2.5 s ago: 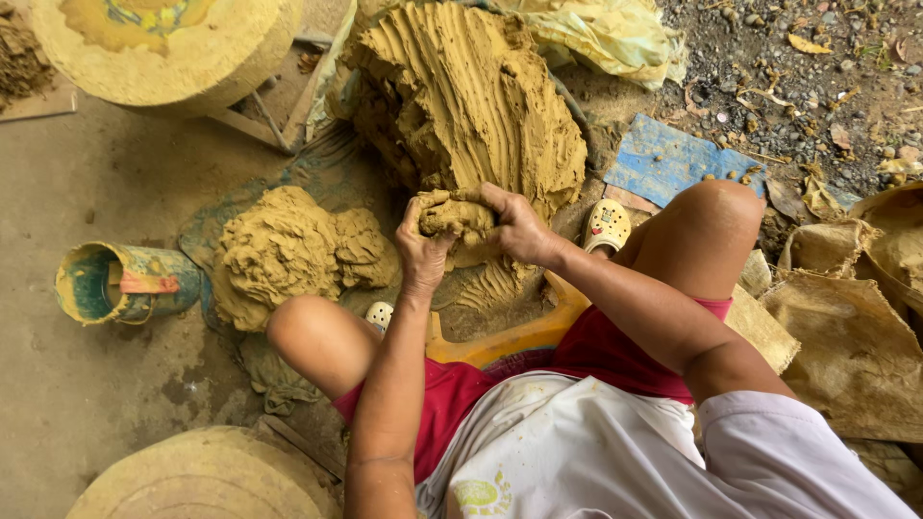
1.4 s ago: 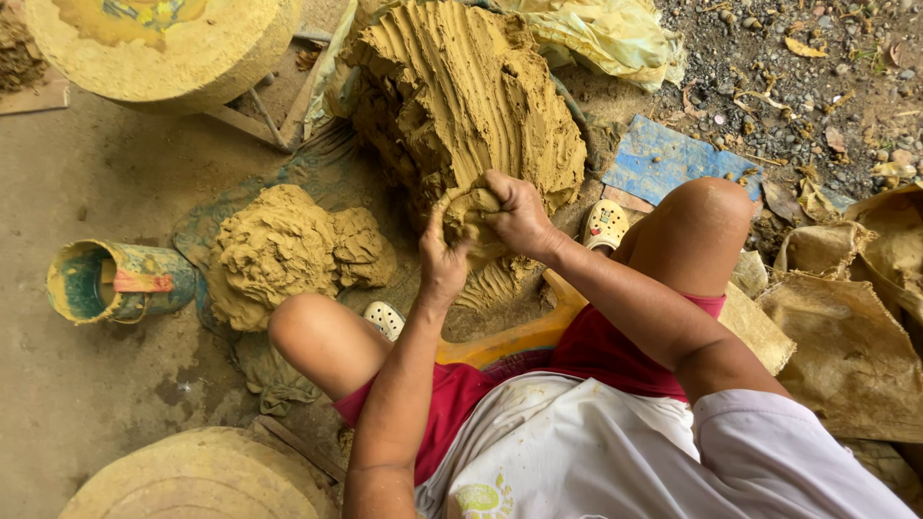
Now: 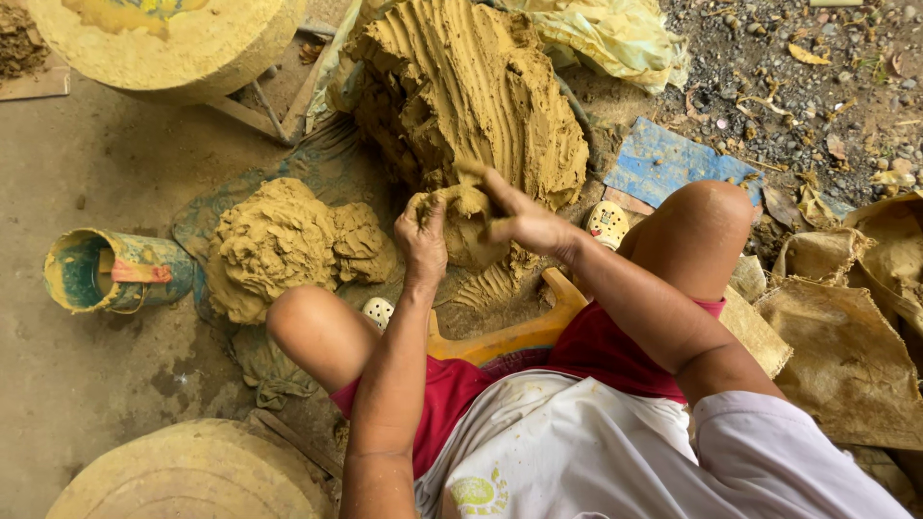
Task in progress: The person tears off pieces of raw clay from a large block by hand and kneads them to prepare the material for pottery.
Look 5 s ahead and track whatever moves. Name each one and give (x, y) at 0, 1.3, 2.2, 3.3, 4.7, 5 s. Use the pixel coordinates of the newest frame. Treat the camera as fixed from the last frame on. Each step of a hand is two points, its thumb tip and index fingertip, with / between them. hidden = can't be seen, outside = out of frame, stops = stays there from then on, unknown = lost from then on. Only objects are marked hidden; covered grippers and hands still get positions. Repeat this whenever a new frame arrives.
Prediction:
hand-sized lump of ochre clay: (461, 219) (418, 220) (459, 219) (456, 207) (461, 205) (460, 220)
left hand: (440, 196)/(445, 200) (371, 201)/(382, 203) (398, 237)/(401, 178) (406, 225)/(428, 199) (401, 242)/(425, 193) (449, 237)/(446, 193)
right hand: (489, 241)/(462, 167) (455, 257)/(448, 242) (469, 215)/(470, 207) (468, 215)/(469, 181) (484, 193)/(479, 186) (478, 212)/(464, 210)

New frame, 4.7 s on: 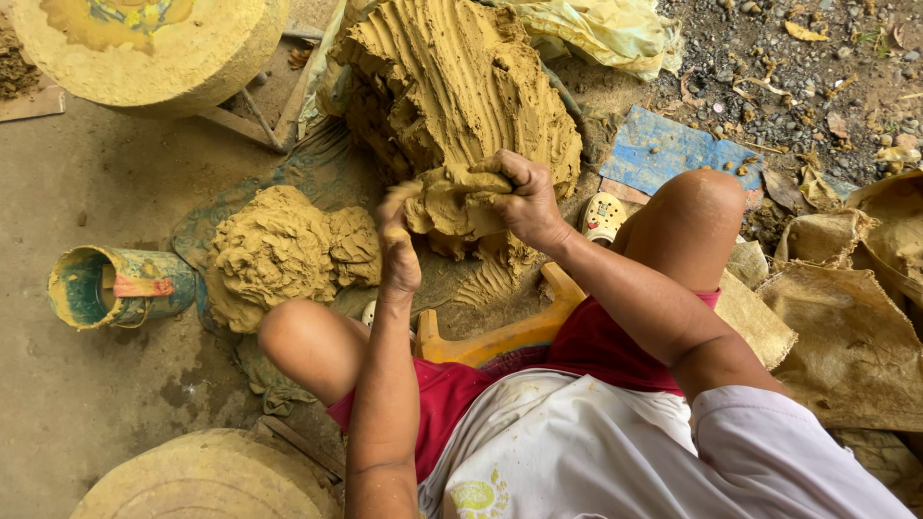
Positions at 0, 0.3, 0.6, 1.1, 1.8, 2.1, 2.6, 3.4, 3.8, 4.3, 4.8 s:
hand-sized lump of ochre clay: (454, 203) (453, 218) (451, 235) (420, 229) (417, 232) (415, 234) (402, 238) (462, 218) (461, 237) (452, 208) (456, 229)
left hand: (395, 243)/(419, 192) (443, 236)/(438, 191) (422, 209)/(428, 230) (394, 213)/(399, 225) (381, 212)/(390, 227) (355, 217)/(374, 208) (339, 225)/(361, 207) (396, 250)/(385, 178) (420, 209)/(434, 229) (389, 232)/(388, 183) (452, 206)/(436, 214)
right hand: (477, 190)/(472, 183) (472, 209)/(458, 207) (471, 244)/(455, 177) (458, 259)/(436, 230) (469, 246)/(454, 244) (494, 187)/(497, 173) (555, 271)/(519, 260) (488, 213)/(469, 179) (479, 214)/(470, 156) (471, 216)/(468, 185) (481, 271)/(452, 205)

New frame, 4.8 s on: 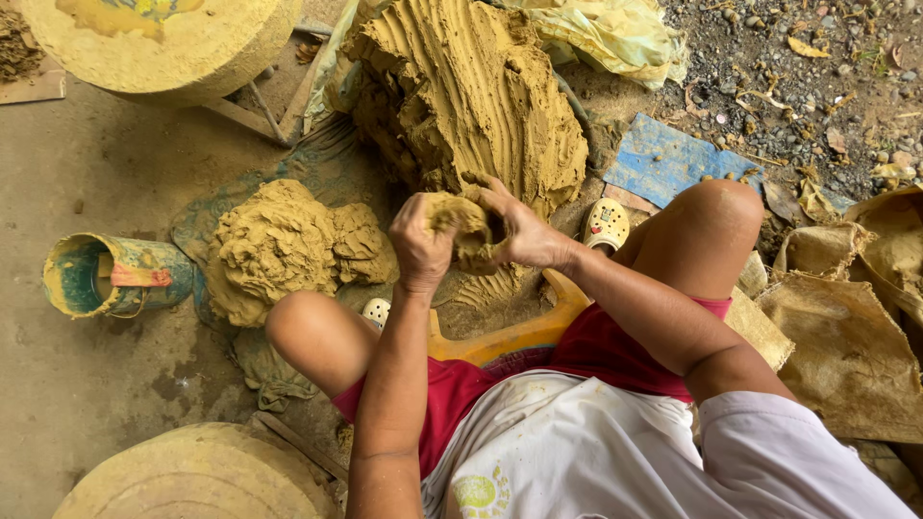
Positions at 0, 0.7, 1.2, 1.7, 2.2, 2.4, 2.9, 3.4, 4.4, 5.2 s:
hand-sized lump of ochre clay: (461, 226) (466, 226) (479, 244) (453, 238) (434, 234) (434, 175) (435, 47) (419, 45) (448, 199) (428, 222)
left hand: (459, 203)/(442, 210) (471, 228)/(453, 209) (424, 241)/(406, 173) (177, 331)/(140, 334) (232, 292)/(199, 288) (261, 270)/(232, 266) (314, 247)/(295, 232) (315, 251)/(304, 239) (404, 197)/(442, 186) (395, 214)/(398, 207)
right hand: (486, 268)/(459, 201) (485, 243)/(471, 216) (497, 238)/(483, 218) (538, 168)/(538, 153) (432, 251)/(420, 244) (428, 173)/(419, 160) (448, 42)/(452, 43) (429, 52)/(440, 20) (452, 260)/(444, 211) (474, 217)/(462, 209)

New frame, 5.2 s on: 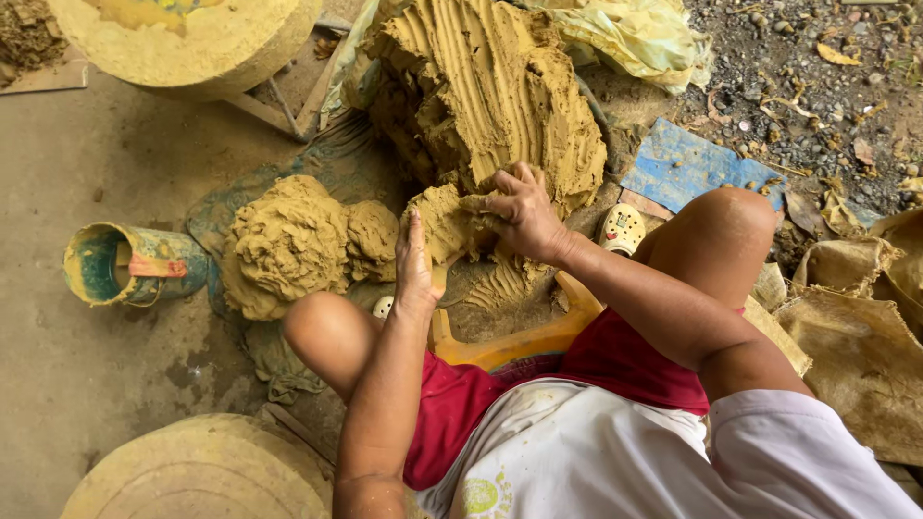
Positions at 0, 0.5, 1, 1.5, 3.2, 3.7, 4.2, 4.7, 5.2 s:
hand-sized lump of ochre clay: (444, 223) (452, 218) (442, 213) (399, 216) (431, 217) (473, 210) (461, 220) (474, 189) (465, 222)
left hand: (413, 214)/(415, 207) (425, 206)/(425, 198) (422, 205)/(417, 198) (367, 211)/(380, 196) (390, 208)/(415, 184) (469, 224)/(440, 188) (434, 196)/(448, 209) (431, 216)/(424, 181) (473, 223)/(458, 204)
right hand: (489, 219)/(478, 211) (484, 213)/(483, 202) (478, 224)/(481, 218) (514, 221)/(501, 189) (759, 24)/outside (486, 229)/(475, 179) (484, 239)/(490, 170) (484, 214)/(501, 135) (497, 231)/(492, 221)

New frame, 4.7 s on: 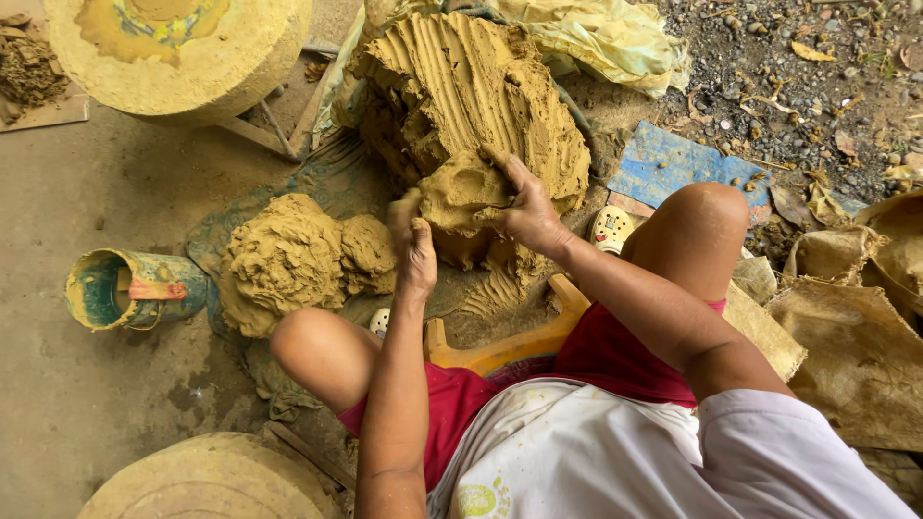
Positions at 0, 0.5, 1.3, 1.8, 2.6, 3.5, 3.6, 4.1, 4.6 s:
hand-sized lump of ochre clay: (461, 195) (454, 228) (451, 214) (465, 228) (460, 220) (435, 223) (436, 227) (467, 229) (442, 224)
left hand: (419, 223)/(413, 190) (460, 228)/(447, 210) (401, 222)/(421, 224) (452, 220)/(452, 228) (418, 227)/(439, 223) (383, 220)/(400, 247) (388, 222)/(404, 248) (438, 237)/(415, 190) (411, 210)/(415, 240)
right hand: (471, 219)/(485, 141) (486, 236)/(480, 226) (462, 225)/(463, 169) (476, 225)/(470, 211) (474, 209)/(468, 188) (462, 255)/(456, 168) (462, 251)/(451, 184) (480, 221)/(474, 210) (452, 280)/(466, 161)

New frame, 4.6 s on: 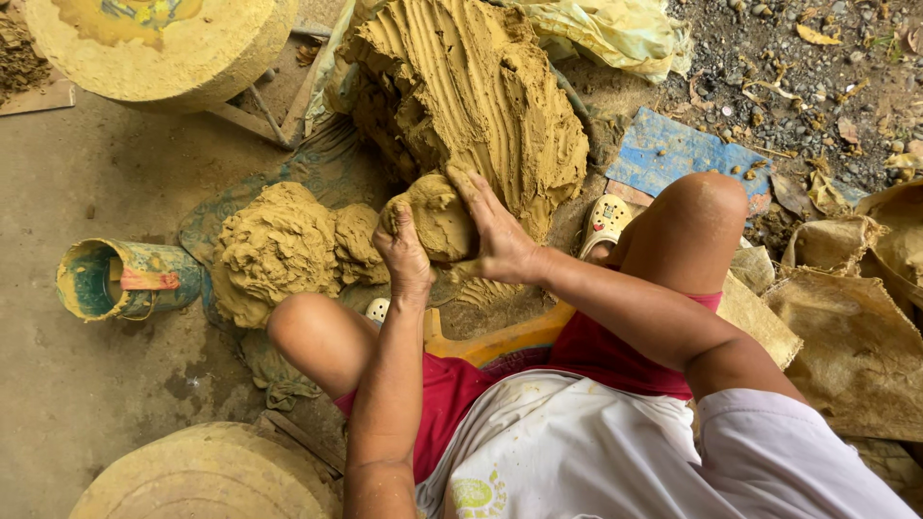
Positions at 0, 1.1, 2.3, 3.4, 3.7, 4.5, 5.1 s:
hand-sized lump of ochre clay: (434, 219) (463, 196) (459, 203) (458, 204) (460, 234) (459, 200) (467, 227)
left hand: (402, 206)/(408, 235) (460, 213)/(442, 192) (408, 228)/(428, 194) (399, 233)/(416, 213) (438, 243)/(428, 197) (463, 220)/(429, 185) (458, 236)/(424, 200)
right hand: (446, 275)/(457, 154) (477, 203)/(486, 185) (468, 203)/(466, 161) (475, 206)/(467, 166) (489, 234)/(462, 207) (475, 206)/(472, 176) (483, 224)/(461, 183)

